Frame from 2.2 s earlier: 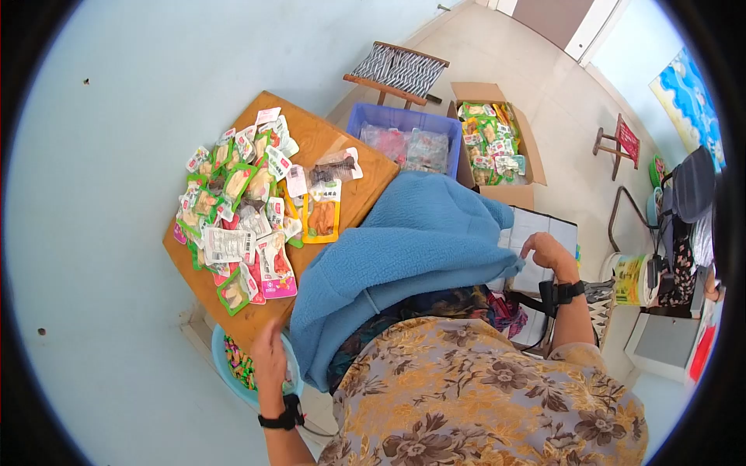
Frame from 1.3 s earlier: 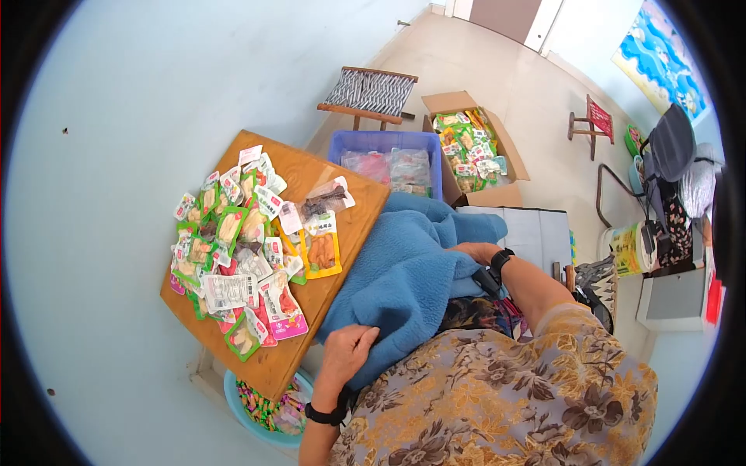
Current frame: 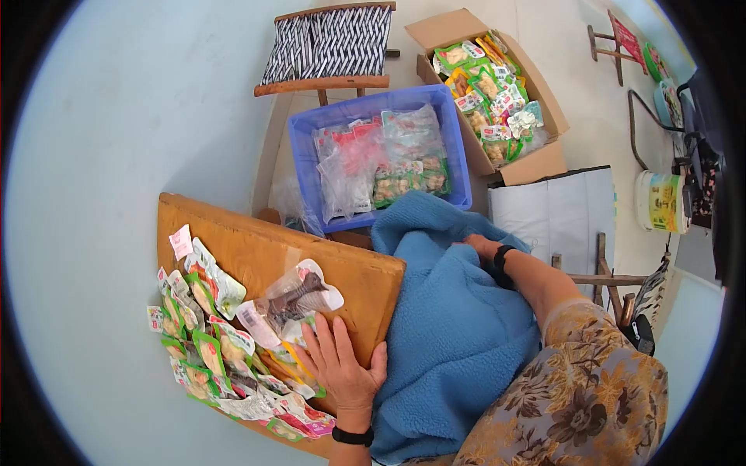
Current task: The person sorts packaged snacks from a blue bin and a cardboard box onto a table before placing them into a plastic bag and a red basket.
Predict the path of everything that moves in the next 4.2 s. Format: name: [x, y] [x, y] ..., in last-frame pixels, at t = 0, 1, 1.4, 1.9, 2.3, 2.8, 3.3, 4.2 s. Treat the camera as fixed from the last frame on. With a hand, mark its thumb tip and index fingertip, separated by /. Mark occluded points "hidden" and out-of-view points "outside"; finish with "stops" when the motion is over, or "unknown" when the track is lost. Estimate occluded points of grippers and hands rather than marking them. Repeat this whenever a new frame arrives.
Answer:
clear zip bag: [411, 134] [411, 134] [411, 137] [399, 167] [392, 181] [386, 165] [370, 207] [368, 209]
crumpled clear plastic bag: [347, 169] [347, 169] [347, 169] [343, 167] [351, 177] [351, 178] [353, 198] [350, 199]
right hand: [449, 239]/[452, 252] [416, 163]/[400, 134] [414, 184]/[402, 175] [367, 174]/[353, 157] [358, 200]/[338, 197] [364, 172]/[361, 169] [325, 238]/[306, 245] [322, 237]/[326, 233]

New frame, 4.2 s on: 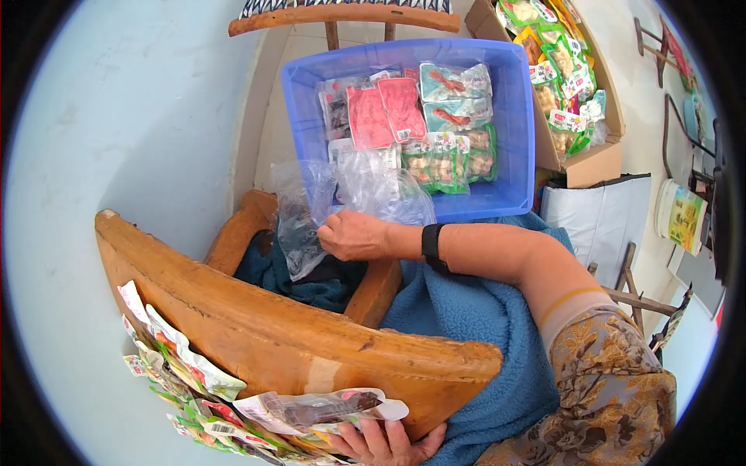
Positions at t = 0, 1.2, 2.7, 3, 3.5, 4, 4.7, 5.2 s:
blue fleece blanket: [495, 329] [495, 329] [439, 407] [436, 418] [441, 394] [462, 400] stops
clear zip bag: [394, 198] outside [429, 439] [430, 418] [437, 393] [425, 441] outside outside
crumpled clear plastic bag: [373, 186] outside [433, 433] [432, 417] [440, 396] [426, 442] [428, 464] [424, 428]
left hand: [442, 426]/[389, 415] [387, 439]/[339, 439] outside outside [415, 446]/[417, 436] outside outside/[424, 465] [430, 436]/[417, 431]
right hand: [334, 243]/[339, 236] outside [436, 449]/[429, 434] [410, 428]/[399, 422] [403, 400]/[401, 401] [430, 458]/[418, 440] outside unknown

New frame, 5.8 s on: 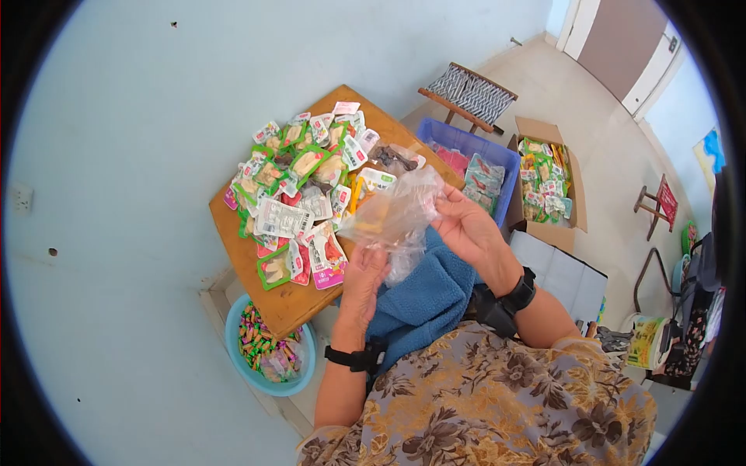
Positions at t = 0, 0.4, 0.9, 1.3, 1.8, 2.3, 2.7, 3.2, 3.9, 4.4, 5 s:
clear zip bag: [394, 210] [367, 247] [394, 262] [402, 268] [412, 262] [384, 260] [379, 258] [376, 265] [385, 269] [378, 265] [322, 261]
left hand: [384, 250]/[374, 232] [335, 269]/[337, 268] [349, 289]/[349, 289] [355, 285]/[354, 282] [359, 284]/[357, 284] [333, 287]/[336, 284] [319, 294]/[323, 285] [326, 294]/[329, 293] [341, 307]/[348, 309] [333, 305]/[338, 305] [329, 296]/[323, 296]
right hand: [436, 197]/[426, 178] [424, 213]/[418, 215] [424, 202]/[421, 206] [434, 216]/[434, 220] [447, 197]/[447, 218] [427, 236]/[424, 238] [432, 233]/[431, 237] [427, 227]/[428, 232] [416, 211]/[419, 221] [414, 194]/[414, 198] [325, 294]/[331, 289]

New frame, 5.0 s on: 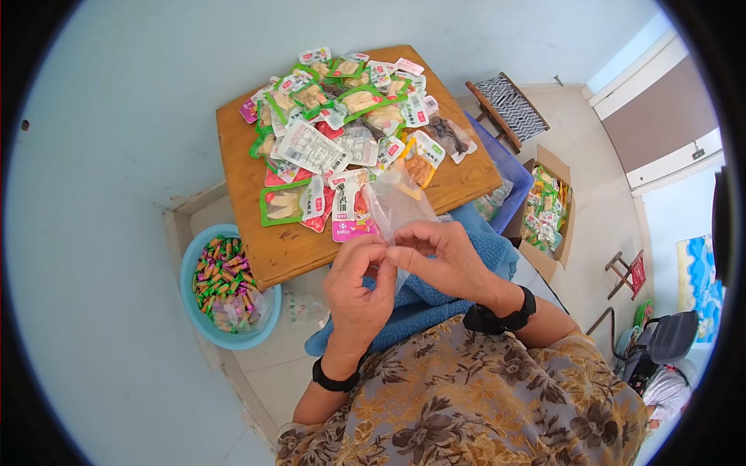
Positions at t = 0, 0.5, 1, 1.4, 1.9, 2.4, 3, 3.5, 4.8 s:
clear zip bag: [399, 210] [378, 199] [351, 227] [264, 274] [301, 266] [304, 259] [294, 259] [298, 248] [303, 241]
pink and white snack packet: [353, 205] [353, 205] [353, 205] [353, 205] [353, 205] [353, 205] [351, 205] [362, 208] [404, 218]
left hand: [392, 254]/[386, 252] [374, 251]/[373, 250] [318, 261]/[318, 257] [227, 352]/[219, 349] [312, 279]/[295, 275] [332, 272]/[320, 267] [313, 268]/[306, 264] [321, 256]/[315, 253] [335, 237]/[330, 236]
right hand: [394, 250]/[394, 246] [372, 230]/[373, 238] [387, 237]/[390, 243] [347, 287]/[343, 282] [353, 247]/[359, 247] [355, 249]/[360, 248] [361, 223]/[379, 210] [384, 202]/[386, 201] [432, 195]/[431, 199]

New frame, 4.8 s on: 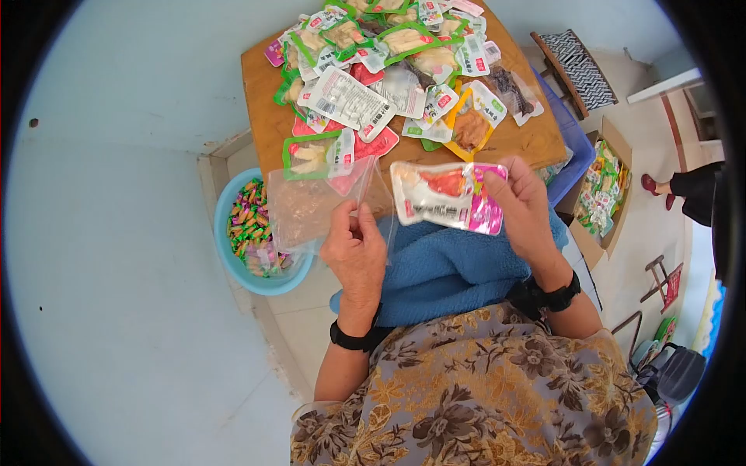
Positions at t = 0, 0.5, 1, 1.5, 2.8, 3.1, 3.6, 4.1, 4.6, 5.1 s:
clear zip bag: [326, 210] [331, 198] [315, 204] [308, 199] [305, 200] [307, 200] [307, 202] [307, 199] [303, 202] [304, 195]
pink and white snack packet: [449, 196] [383, 211] [328, 217] [315, 216] [286, 216] [287, 216] [286, 219] [285, 218] [276, 222] [278, 223]
pink and white snack packet: [351, 103] [351, 103] [351, 103] [351, 103] [335, 99] [380, 86] [425, 141] [452, 175] [370, 197] [314, 183]
left hand: [364, 206]/[358, 204] [387, 198]/[381, 193] [393, 194]/[385, 186] [384, 188]/[378, 183] [358, 193]/[352, 190] [359, 193]/[354, 191] [359, 193]/[352, 192] [362, 192]/[353, 186] stops
right hand: [487, 171]/[485, 175] [426, 199]/[420, 196] [382, 195]/[374, 195] [388, 194]/[381, 195] [352, 129]/[349, 92] [393, 100]/[382, 86] [427, 131]/[423, 126] [472, 151]/[462, 147] [401, 195]/[384, 178] [350, 192]/[342, 189]

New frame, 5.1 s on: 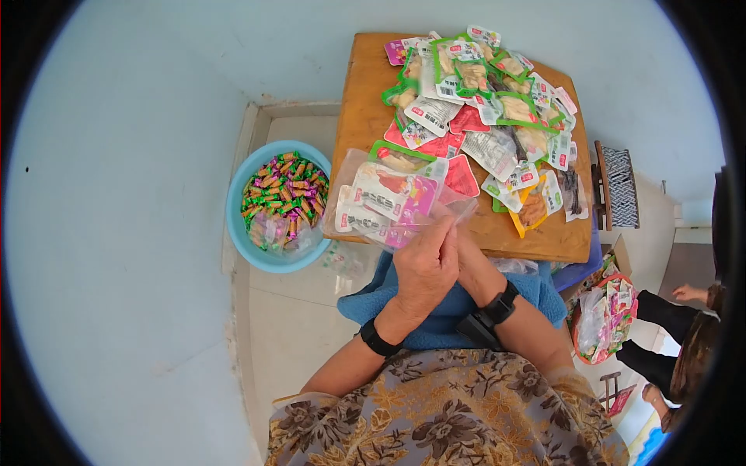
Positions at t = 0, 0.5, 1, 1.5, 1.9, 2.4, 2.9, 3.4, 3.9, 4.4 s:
clear zip bag: [394, 203] [396, 199] [396, 202] [402, 214] [401, 213] [400, 214] [399, 213] [396, 211] [400, 217] [405, 216]
pink and white snack packet: [371, 219] [376, 219] [371, 221] [383, 229] [386, 232] [393, 231] [394, 230] stops
pink and white snack packet: [396, 193] [385, 180] [385, 179] [387, 181] [385, 181] [384, 182] [385, 187] [383, 180] stops
left hand: [450, 230]/[449, 217] [444, 229]/[443, 217] [448, 229]/[446, 218] [364, 203]/[358, 184] [367, 207]/[353, 182] [378, 205]/[362, 177] [381, 212]/[367, 175] [383, 197]/[365, 167] stops
right hand: [425, 218]/[418, 211] [405, 206]/[412, 206] [406, 202]/[415, 205] [412, 203]/[419, 203] [404, 203]/[415, 202] [394, 241]/[398, 202] [402, 246]/[395, 223] [401, 247]/[392, 236] [435, 259]/[424, 247] [444, 172]/[447, 173]

